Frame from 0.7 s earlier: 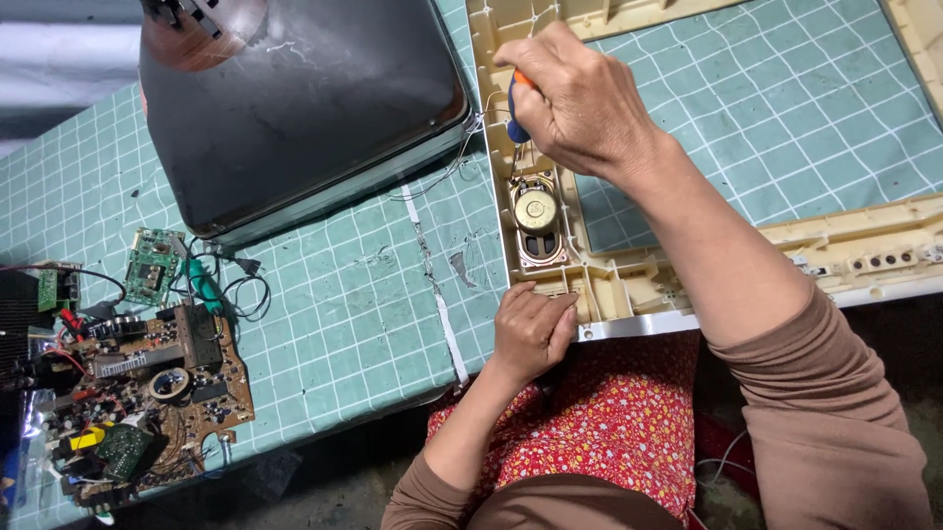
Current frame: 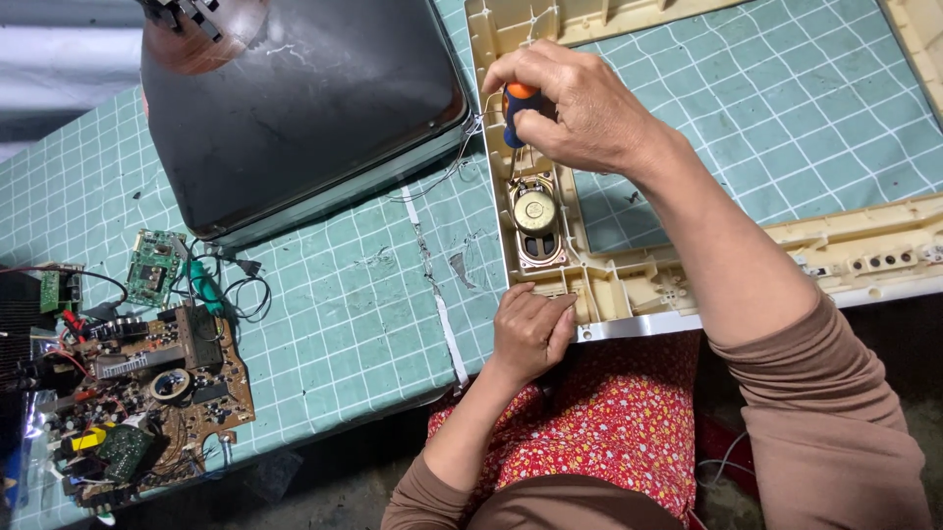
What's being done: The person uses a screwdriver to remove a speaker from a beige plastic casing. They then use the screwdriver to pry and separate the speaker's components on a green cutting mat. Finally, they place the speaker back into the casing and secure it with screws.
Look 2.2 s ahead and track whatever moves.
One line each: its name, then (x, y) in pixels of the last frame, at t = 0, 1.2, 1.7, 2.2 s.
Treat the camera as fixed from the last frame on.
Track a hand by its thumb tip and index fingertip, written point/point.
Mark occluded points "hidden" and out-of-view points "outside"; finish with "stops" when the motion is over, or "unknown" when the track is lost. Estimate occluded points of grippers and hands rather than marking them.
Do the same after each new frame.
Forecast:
right hand: (526, 110)/(491, 85) (525, 111)/(507, 83) (517, 110)/(511, 90) (509, 101)/(509, 68)

